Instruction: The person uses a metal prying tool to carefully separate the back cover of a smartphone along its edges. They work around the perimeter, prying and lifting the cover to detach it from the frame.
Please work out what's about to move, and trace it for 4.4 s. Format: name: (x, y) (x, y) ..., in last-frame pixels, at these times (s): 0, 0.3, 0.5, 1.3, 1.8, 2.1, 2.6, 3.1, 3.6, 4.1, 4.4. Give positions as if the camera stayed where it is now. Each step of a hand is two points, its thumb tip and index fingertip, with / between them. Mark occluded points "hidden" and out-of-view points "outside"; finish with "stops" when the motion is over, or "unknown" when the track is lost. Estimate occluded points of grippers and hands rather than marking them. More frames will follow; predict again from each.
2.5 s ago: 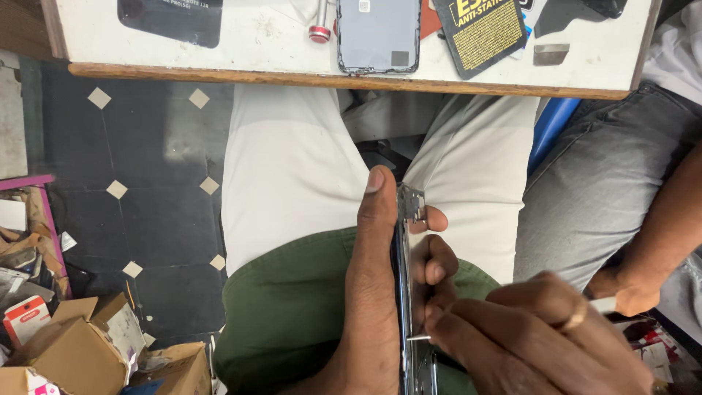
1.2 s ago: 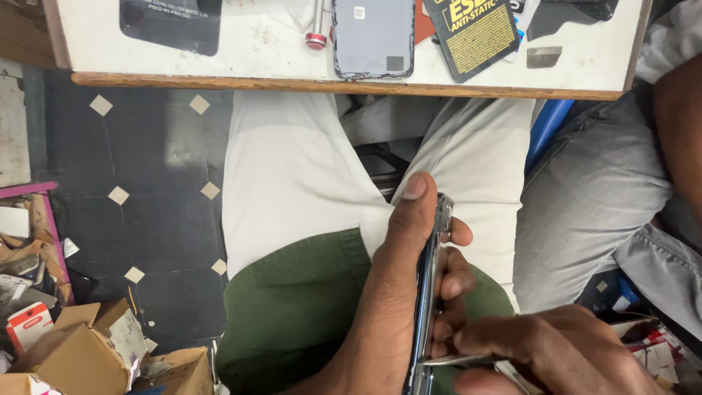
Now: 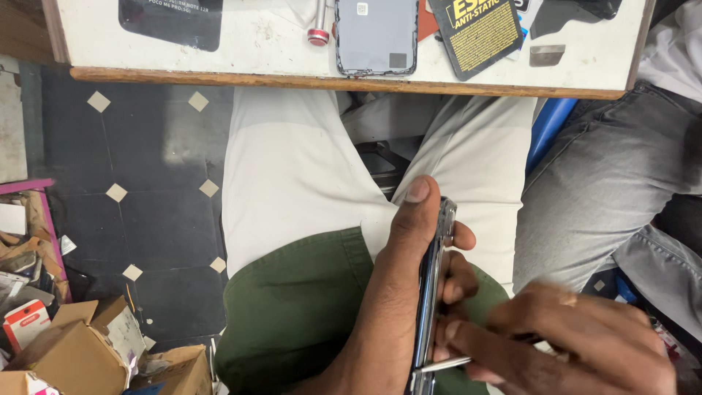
black smartphone with exposed internals: (432, 301) (431, 299) (430, 298) (425, 297) (419, 294) (427, 297) (428, 297) (433, 298) stops
metal tweezers used as prying tool: (463, 361) (467, 364) (464, 361) (464, 361) (485, 354) (444, 362) (452, 362) (456, 361) (457, 367) (457, 366) (469, 369)
left hand: (404, 189)/(466, 253) (405, 184)/(468, 251) (406, 184)/(468, 253) (399, 182)/(463, 245) (387, 178)/(445, 237) (401, 182)/(459, 246) (404, 181)/(462, 245) (406, 185)/(465, 250) (411, 186)/(469, 250) stops
right hand: (486, 375)/(478, 334) (464, 366)/(464, 340) (461, 381)/(449, 345) (467, 371)/(461, 324) (474, 366)/(479, 356) (479, 383)/(459, 339) (465, 367)/(473, 332) (469, 357)/(458, 325) (470, 363)/(461, 327) (472, 364)/(472, 331) (474, 375)/(479, 339)

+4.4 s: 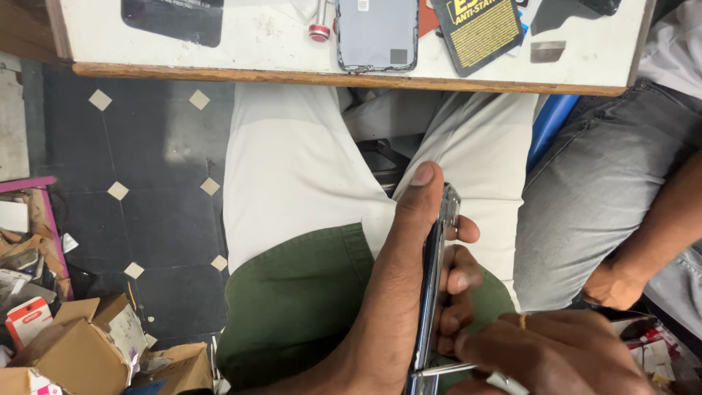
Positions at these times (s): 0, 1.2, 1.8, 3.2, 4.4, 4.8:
black smartphone with exposed internals: (434, 293) (423, 286) (416, 283) (448, 304) (450, 296) (443, 293)
metal tweezers used as prying tool: (469, 368) (490, 354) (493, 356) (466, 361) (451, 371) (459, 367)
left hand: (411, 177)/(471, 245) (395, 163)/(453, 225) (391, 151)/(446, 220) (456, 188)/(490, 272) (442, 184)/(489, 262) (434, 174)/(484, 251)
right hand: (474, 373)/(480, 337) (477, 358)/(460, 346) (479, 368)/(452, 345) (498, 374)/(485, 346) (461, 360)/(460, 336) (481, 364)/(469, 330)

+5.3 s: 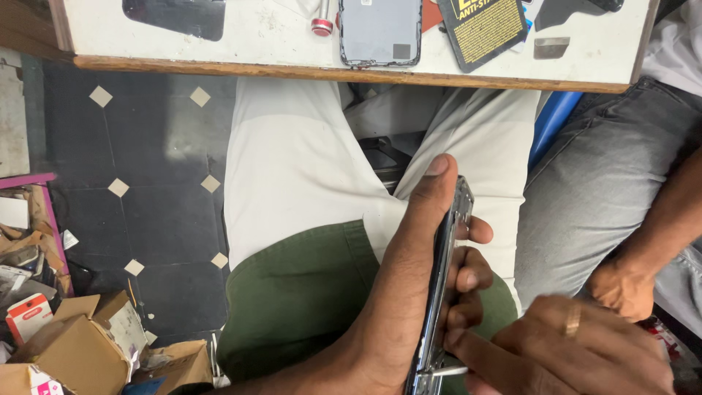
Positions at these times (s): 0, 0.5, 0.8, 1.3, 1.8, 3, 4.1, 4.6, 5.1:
black smartphone with exposed internals: (443, 289) (443, 286) (444, 286) (446, 284) (444, 281) (424, 272) (432, 266) (436, 267) (443, 269)
metal tweezers used as prying tool: (460, 371) (459, 370) (456, 376) (457, 379) (457, 377) hidden hidden (538, 287) (487, 262)
left hand: (430, 160)/(484, 242) (426, 159)/(481, 237) (430, 157)/(480, 233) (432, 152)/(485, 231) (431, 148)/(483, 228) (396, 125)/(477, 216) (405, 134)/(493, 219) (411, 142)/(501, 227) (404, 163)/(511, 217)
right hand: (474, 367)/(469, 339) (468, 368)/(473, 337) (478, 379)/(474, 344) (470, 380)/(480, 362) (474, 389)/(469, 362) (617, 297)/(621, 272) (596, 301)/(579, 288) (584, 266)/(587, 255) (586, 230)/(583, 191)

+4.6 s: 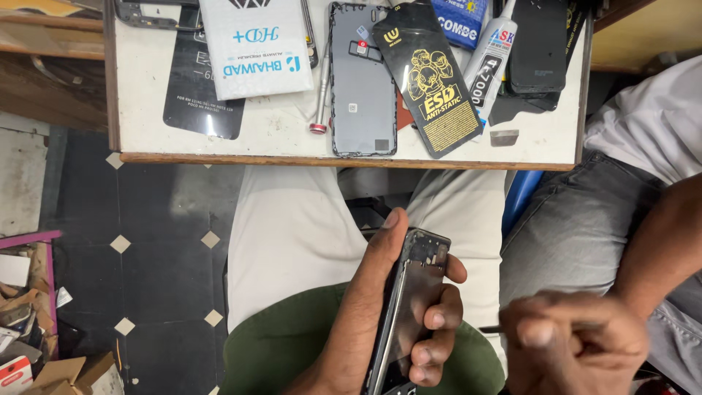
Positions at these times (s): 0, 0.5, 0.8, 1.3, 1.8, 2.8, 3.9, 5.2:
black smartphone with exposed internals: (409, 314) (414, 315) (410, 311) (414, 298) (417, 299) (423, 300) (437, 311) (438, 322)
metal tweezers used as prying tool: (494, 329) (450, 309) (425, 297) (439, 325) (437, 340) (465, 342) (472, 337) (454, 306)
left hand: (387, 214)/(460, 280) (382, 230)/(465, 273) (367, 263)/(442, 244) (352, 279)/(446, 262) (401, 251)/(378, 241) (382, 286)/(466, 271) (433, 300)/(482, 262) (424, 257)/(473, 290)
right hand: (527, 311)/(528, 302) (525, 282)/(522, 251) (438, 304)/(445, 267) (400, 331)/(410, 318) (420, 325)/(458, 333) (425, 332)/(452, 329) (467, 350)/(476, 326) (488, 357)/(485, 317)

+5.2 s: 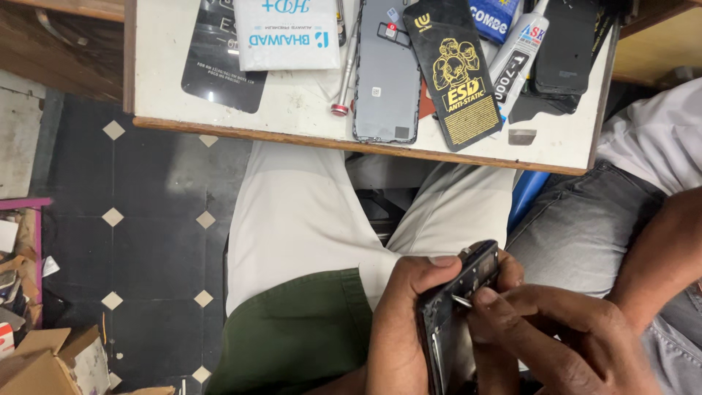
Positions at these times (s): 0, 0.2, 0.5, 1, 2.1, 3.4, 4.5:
black smartphone with exposed internals: (454, 318) (450, 315) (444, 316) (444, 317) (445, 319) (426, 312) (427, 296)
metal tweezers used as prying tool: (465, 303) (456, 297) (442, 296) (444, 305) (556, 308) (450, 314) (457, 345)
left hand: (443, 252)/(492, 288) (436, 257)/(491, 279) (435, 246)/(490, 279) (436, 249)/(486, 282) (429, 239)/(475, 288) (444, 288)/(441, 246) (424, 256)/(441, 274)
right hand: (497, 356)/(497, 316) (463, 319)/(475, 294) (455, 329)/(461, 297) (456, 336)/(463, 310) (668, 309)/(589, 293) (443, 326)/(451, 310) (441, 336)/(449, 328)

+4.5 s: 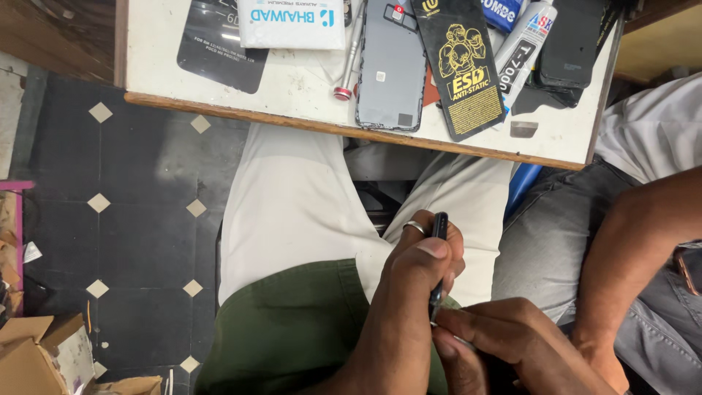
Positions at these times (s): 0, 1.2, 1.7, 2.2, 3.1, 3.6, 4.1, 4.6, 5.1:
black smartphone with exposed internals: (437, 291) (439, 303) (442, 306) (450, 305) (438, 317) (436, 324) stops
metal tweezers used as prying tool: (463, 341) (479, 349) (480, 364) (483, 360) (483, 327) (439, 303) (454, 301) (474, 308) (475, 310)
left hand: (436, 249)/(450, 268) (441, 246)/(459, 255) (448, 261)/(462, 269) (462, 302)/(461, 277) (439, 237)/(482, 279) (438, 238)/(485, 285) (444, 245)/(484, 294) (443, 241)/(474, 297) (447, 249)/(479, 303)
right hand: (446, 331)/(455, 324) (457, 325)/(467, 318) (458, 367)/(455, 329) (466, 353)/(479, 339) (456, 323)/(472, 303) (470, 330)/(453, 284) (460, 311)/(477, 290) (477, 306)/(483, 283) (472, 312)/(477, 280)

